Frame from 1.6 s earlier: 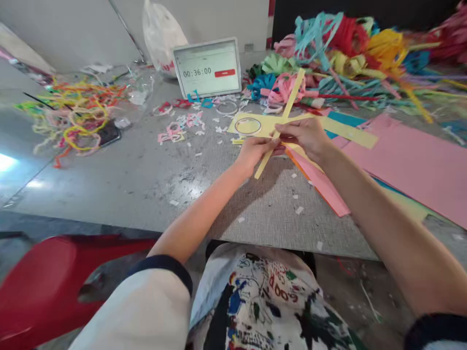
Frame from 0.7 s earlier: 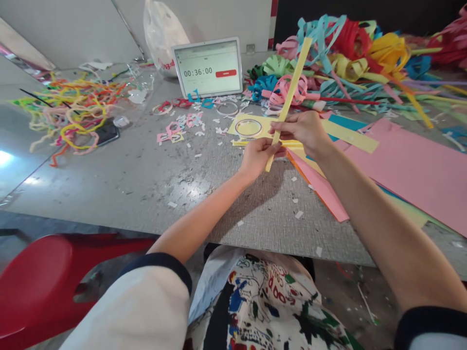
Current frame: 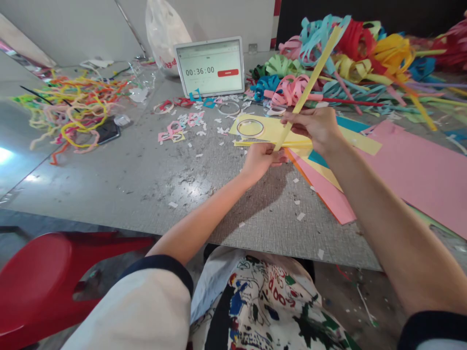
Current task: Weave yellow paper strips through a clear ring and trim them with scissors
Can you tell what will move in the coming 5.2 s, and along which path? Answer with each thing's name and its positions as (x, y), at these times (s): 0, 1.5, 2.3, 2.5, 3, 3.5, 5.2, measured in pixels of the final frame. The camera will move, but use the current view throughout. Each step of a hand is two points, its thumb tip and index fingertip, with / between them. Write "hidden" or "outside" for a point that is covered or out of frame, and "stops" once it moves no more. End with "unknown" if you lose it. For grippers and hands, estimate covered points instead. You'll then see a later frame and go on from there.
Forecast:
yellow paper strip: (308, 88) (281, 141) (279, 139) (279, 141) (277, 141) (276, 142) (301, 124)
left hand: (286, 152)/(286, 153) (277, 140)/(278, 140) (276, 135)/(275, 140) (275, 137)/(274, 143) (260, 140)/(263, 144) (245, 141)/(249, 144) (259, 142)/(268, 138)
right hand: (279, 115)/(282, 118) (276, 141)/(284, 148) (283, 137)/(283, 142) (277, 138)/(281, 145) (285, 139)/(284, 144) (282, 140)/(286, 141) unknown

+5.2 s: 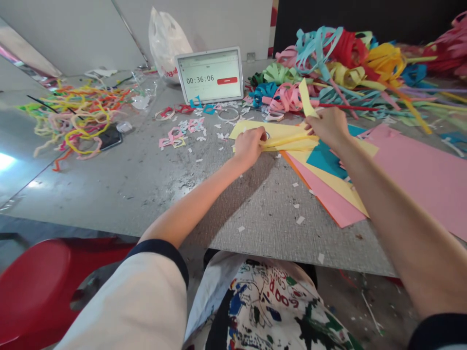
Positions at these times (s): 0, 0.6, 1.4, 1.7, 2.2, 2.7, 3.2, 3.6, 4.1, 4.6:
yellow paper strip: (299, 128) (286, 130) (276, 131) (278, 130) (290, 112) (272, 131) (270, 138) (266, 138) (265, 128) (268, 137)
left hand: (258, 146)/(267, 143) (262, 147)/(270, 150) (258, 147)/(265, 149) (263, 148)/(271, 148) (278, 140)/(279, 135) (277, 133)/(274, 130) (276, 147)/(277, 131) (276, 142)/(271, 134) (270, 131)/(265, 132) (276, 140)/(270, 134)

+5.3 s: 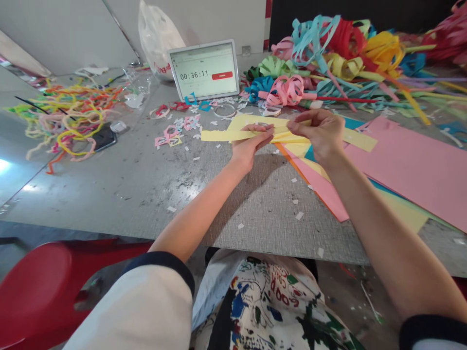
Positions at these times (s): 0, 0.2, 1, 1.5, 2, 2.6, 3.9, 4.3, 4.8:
yellow paper strip: (257, 134) (259, 133) (274, 131) (279, 133) (288, 131) (287, 130) (295, 132) (299, 129) (306, 124)
left hand: (272, 129)/(260, 132) (269, 127)/(262, 127) (274, 126)/(263, 121) (275, 131)/(264, 131) (273, 129)/(264, 132) (273, 130)/(260, 129) (273, 131)/(263, 131) (270, 130)/(259, 129) (271, 140)/(263, 130)
right hand: (283, 122)/(296, 118) (277, 122)/(289, 119) (282, 127)/(292, 125) (276, 131)/(287, 128) (274, 133)/(282, 129) (279, 129)/(289, 128) (275, 133)/(284, 131) (279, 131)/(289, 127) (285, 126)/(292, 125)

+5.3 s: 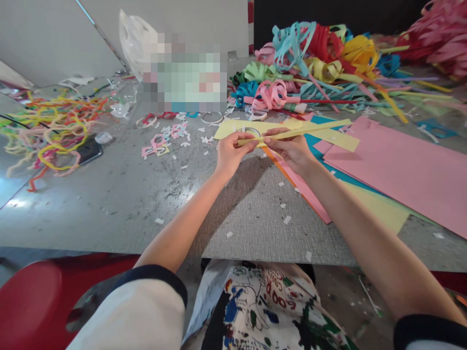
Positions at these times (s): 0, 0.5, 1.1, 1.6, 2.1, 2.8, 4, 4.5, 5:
yellow paper strip: (293, 132) (296, 132) (293, 131) (292, 131) (290, 131) (278, 137) (259, 142) (265, 137) (288, 122)
left hand: (258, 142)/(253, 139) (260, 140)/(255, 142) (257, 142)/(254, 142) (259, 144)/(260, 144) (254, 146)/(258, 145) (246, 143)/(254, 145) (242, 141)/(250, 147) (250, 142)/(255, 144) (271, 149)/(267, 149)
right hand: (261, 140)/(271, 133) (260, 139)/(272, 135) (264, 138)/(274, 132) (262, 140)/(272, 134) (263, 141)/(272, 135) (263, 141)/(272, 135) (266, 140)/(278, 137) (281, 122)/(296, 111) (260, 140)/(272, 137)

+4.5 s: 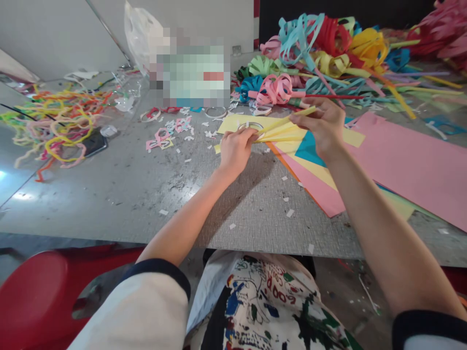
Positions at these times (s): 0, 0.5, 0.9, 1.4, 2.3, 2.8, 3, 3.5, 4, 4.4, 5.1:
yellow paper strip: (269, 131) (292, 116) (294, 115) (301, 117) (306, 119) (279, 111) (265, 121) (247, 103) (248, 122) (244, 122) (250, 129)
left hand: (254, 136)/(259, 138) (275, 144)/(271, 143) (270, 140)/(267, 144) (264, 140)/(262, 139) (265, 136)/(260, 135) (273, 151)/(268, 148) (275, 147)/(268, 144) (281, 131)/(265, 132) (275, 133)/(265, 137) (271, 131)/(262, 135) (268, 126)/(262, 128)
right hand: (286, 115)/(301, 105) (264, 134)/(276, 131) (264, 133)/(274, 131) (263, 135)/(271, 132) (265, 134)/(272, 132) (265, 133)/(274, 131) (264, 120)/(268, 134) (267, 147)/(272, 135) (270, 146)/(277, 138) (270, 144)/(276, 138) (269, 139)/(279, 137)

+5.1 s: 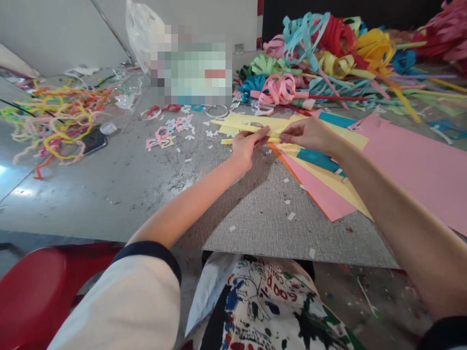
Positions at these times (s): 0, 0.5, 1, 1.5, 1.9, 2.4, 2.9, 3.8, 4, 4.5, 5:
yellow paper strip: (252, 129) (258, 135) (258, 134) (261, 134) (265, 137) (265, 139) (266, 139) (270, 140) (273, 139) (275, 137) (290, 111)
left hand: (269, 127)/(264, 129) (263, 128)/(260, 129) (268, 128)/(262, 130) (268, 128)/(260, 129) (259, 127)/(253, 128) (262, 133)/(257, 135) (257, 141)/(257, 142) (257, 147)/(260, 145) (257, 144)/(257, 147) (253, 146)/(253, 145) (268, 137)/(264, 139)
right hand: (271, 140)/(280, 139) (276, 138)/(280, 142) (263, 138)/(276, 141) (264, 138)/(275, 141) (264, 137)/(275, 142) (265, 140)/(275, 145) (266, 141)/(276, 146) (275, 143)/(283, 145) (289, 139)/(290, 144) (292, 134)/(293, 137) unknown

